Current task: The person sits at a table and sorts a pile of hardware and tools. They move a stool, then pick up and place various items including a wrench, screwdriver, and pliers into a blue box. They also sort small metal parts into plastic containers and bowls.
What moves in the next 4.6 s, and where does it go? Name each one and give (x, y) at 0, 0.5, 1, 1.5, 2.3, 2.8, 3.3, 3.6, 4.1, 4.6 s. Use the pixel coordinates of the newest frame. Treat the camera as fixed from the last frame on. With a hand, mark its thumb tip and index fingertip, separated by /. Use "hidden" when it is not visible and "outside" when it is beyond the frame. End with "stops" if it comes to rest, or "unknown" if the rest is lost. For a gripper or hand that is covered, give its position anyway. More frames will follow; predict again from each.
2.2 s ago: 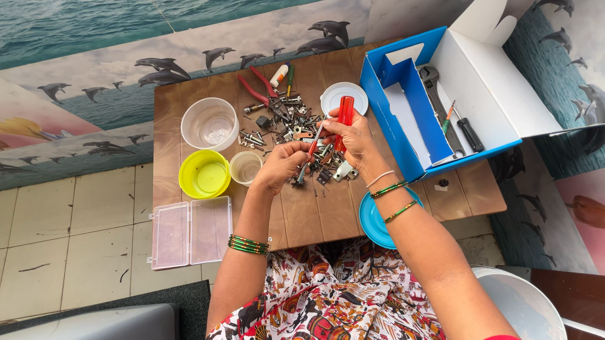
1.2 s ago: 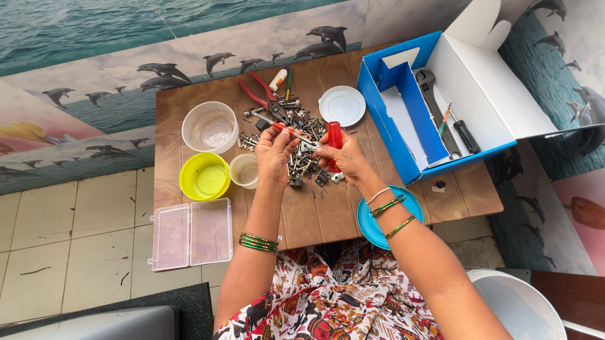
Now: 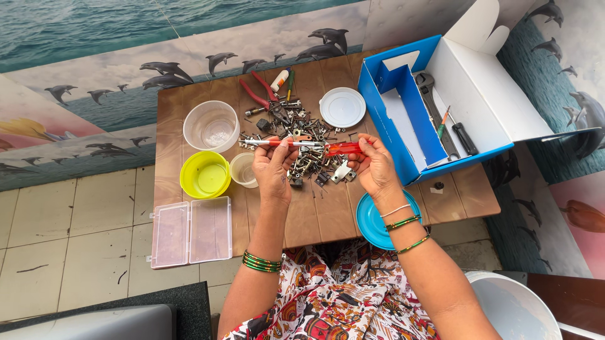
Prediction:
red screwdriver handle: (346, 148) (348, 149) (344, 148) (362, 139) (359, 143) (343, 158) (333, 168) (336, 168) (347, 169) (397, 147)
screwdriver shaft with red sleeve: (279, 143) (292, 144) (292, 143) (308, 150) (314, 159) (305, 164) (291, 162) (295, 162) (307, 159) (362, 113)
left hand: (283, 143)/(277, 139) (298, 145)/(292, 140) (297, 142)/(297, 142) (306, 158)/(301, 148) (316, 161)/(311, 162) (316, 151)/(310, 141) (250, 133)/(276, 125) (256, 136)/(282, 128) (275, 131)/(298, 126) (346, 127)/(335, 118)
right hand: (364, 140)/(360, 137) (365, 140)/(358, 138) (362, 142)/(359, 141) (380, 131)/(372, 129) (378, 133)/(373, 127) (357, 149)/(356, 147) (332, 177)/(333, 164) (338, 178)/(339, 164) (348, 177)/(346, 164) (397, 154)/(394, 142)

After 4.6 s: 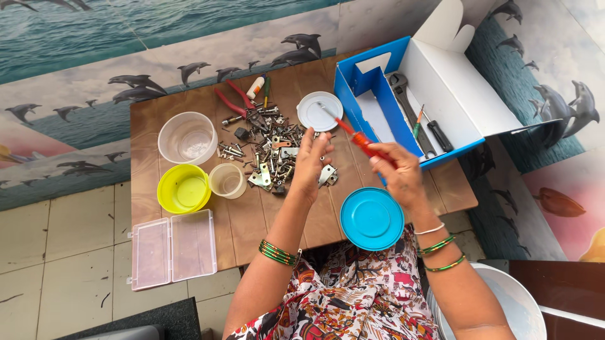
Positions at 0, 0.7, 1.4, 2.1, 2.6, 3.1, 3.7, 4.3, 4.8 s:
red screwdriver handle: (374, 152) (441, 125) (424, 121) (414, 133) stops
screwdriver shaft with red sleeve: (338, 121) (421, 100) (415, 96) (402, 105) stops
silver metal bracket: (326, 175) (326, 175) (326, 175) (326, 175) (316, 180) (310, 176) (225, 153) (183, 151) (183, 151)
small translucent beige cup: (227, 180) (227, 180) (227, 180) (227, 180) (227, 180) (227, 180) (227, 180) (225, 181) (229, 212)
left hand: (323, 135)/(313, 128) (390, 173)/(378, 139) (345, 183)/(337, 153) (276, 202)/(264, 185) (275, 203)/(262, 186) (275, 202)/(261, 187) (272, 203)/(255, 188) (251, 205)/(250, 206) (230, 224)/(211, 213)
right hand: (373, 158)/(369, 147) (445, 131)/(444, 120) (416, 138)/(418, 131) (311, 186)/(317, 166) (309, 189)/(313, 167) (303, 170)/(301, 166) (223, 149)/(221, 146) (234, 193)/(230, 187) (237, 219)/(236, 212)

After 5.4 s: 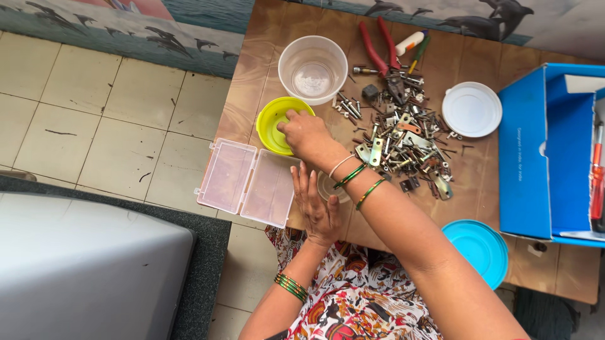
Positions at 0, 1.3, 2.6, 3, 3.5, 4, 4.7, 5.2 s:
small translucent beige cup: (334, 186) (334, 186) (351, 189) (329, 178) (324, 165) stops
dark grey block: (382, 174) (382, 174) (382, 174) (382, 174) hidden hidden (370, 174) (331, 84)
left hand: (333, 196)/(312, 171) (336, 198)/(318, 171) (338, 202)/(322, 170) (333, 206)/(308, 175) (340, 204)/(329, 192) (353, 202)/(351, 191) (356, 208)/(358, 181) (357, 207)/(358, 180)
right hand: (290, 137)/(282, 132) (360, 114)/(357, 105) (356, 209)/(359, 201) (335, 199)/(338, 188) (379, 183)/(381, 171) (386, 203)/(385, 188) (368, 178)/(370, 169) (338, 96)/(338, 86)

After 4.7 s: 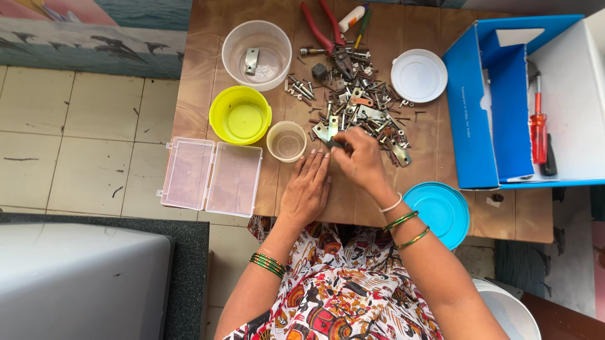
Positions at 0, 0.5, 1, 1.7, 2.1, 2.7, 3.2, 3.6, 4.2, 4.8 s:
dark grey block: (336, 144) (285, 61) (270, 54) stops
silver bolt: hidden hidden hidden hidden hidden (349, 165) (290, 179) (235, 166) stops
left hand: (328, 179)/(326, 153) (328, 178)/(326, 152) (327, 176)/(327, 151) (328, 172)/(326, 148) (329, 172)/(327, 150) (328, 175)/(326, 156) (323, 190)/(321, 173) (324, 180)/(324, 165) (340, 177)/(337, 160) (340, 176)/(335, 157)
right hand: (335, 149)/(335, 140) (294, 72)/(292, 62) (357, 109)/(353, 102) (307, 104)/(296, 95) (338, 122)/(329, 121) (356, 165)/(355, 163) (295, 179)/(296, 174) (281, 173)/(277, 166) (368, 166)/(368, 157) (368, 153)/(367, 147)

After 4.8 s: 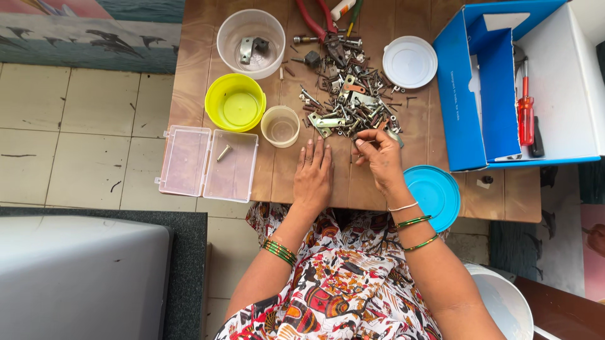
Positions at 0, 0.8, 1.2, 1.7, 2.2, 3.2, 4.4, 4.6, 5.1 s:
small black metal clip: (357, 140) (255, 37) stops
brass-tinted metal bracket: (320, 126) (320, 126) (320, 126) (320, 126) (320, 126) (320, 126) (346, 141) (342, 118) (255, 50)
left hand: (331, 164)/(326, 145) (331, 164)/(328, 148) (337, 167)/(338, 153) (339, 168)/(339, 156) (336, 172)/(335, 153) (336, 170)/(327, 144) (345, 172)/(329, 147) stops
right hand: (358, 141)/(357, 136) (307, 61)/(303, 56) (368, 151)/(366, 145) (353, 177)/(352, 165) (348, 178)/(345, 159) (332, 147)/(326, 138) (358, 145)/(355, 141) (349, 125)/(344, 122) (328, 81)/(321, 75)

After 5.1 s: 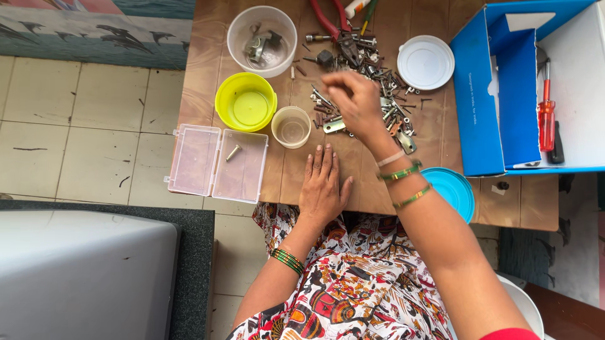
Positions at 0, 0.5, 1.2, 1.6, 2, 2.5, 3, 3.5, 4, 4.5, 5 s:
steel bolt: hidden hidden hidden (360, 155) (362, 155) (362, 152) (360, 152) (296, 166) (233, 157) stops
left hand: (350, 179)/(333, 153) (349, 177)/(332, 151) (347, 177)/(336, 152) (346, 176)/(336, 152) (344, 175)/(338, 153) (343, 176)/(338, 152) (344, 174)/(337, 151) (339, 179)/(334, 156) (340, 175)/(332, 157) stops
right hand: (334, 87)/(327, 81) (372, 146)/(365, 130) (365, 156)/(356, 152) (369, 163)/(370, 160) (360, 162)/(366, 155) (363, 160)/(369, 159) (365, 158)/(368, 153) (302, 167)/(298, 161) (359, 153)/(356, 147) (348, 169)/(351, 157) (356, 167)/(359, 163)

